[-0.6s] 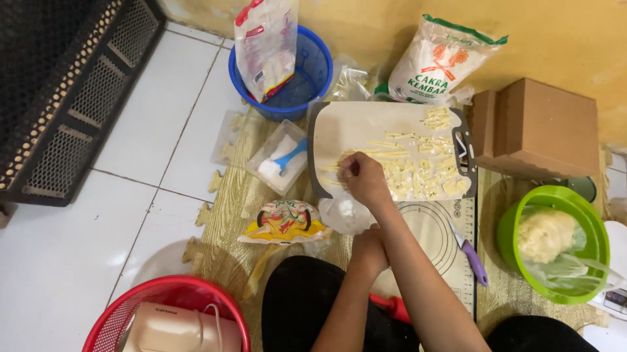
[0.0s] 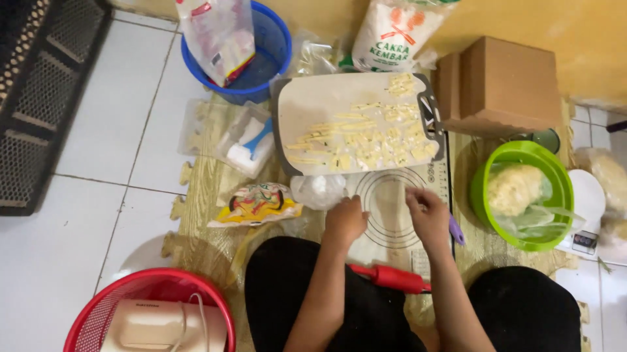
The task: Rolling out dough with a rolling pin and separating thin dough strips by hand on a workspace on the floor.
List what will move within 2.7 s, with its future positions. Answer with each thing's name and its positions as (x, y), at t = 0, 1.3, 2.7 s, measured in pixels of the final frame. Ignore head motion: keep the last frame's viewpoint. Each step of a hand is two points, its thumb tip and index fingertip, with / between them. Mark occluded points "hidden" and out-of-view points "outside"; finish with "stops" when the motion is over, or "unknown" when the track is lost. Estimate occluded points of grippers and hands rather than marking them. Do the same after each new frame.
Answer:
small dough piece: hidden (404, 254) (333, 158)
right hand: (407, 196)/(407, 192) (401, 257)/(403, 256) (330, 159)/(328, 155)

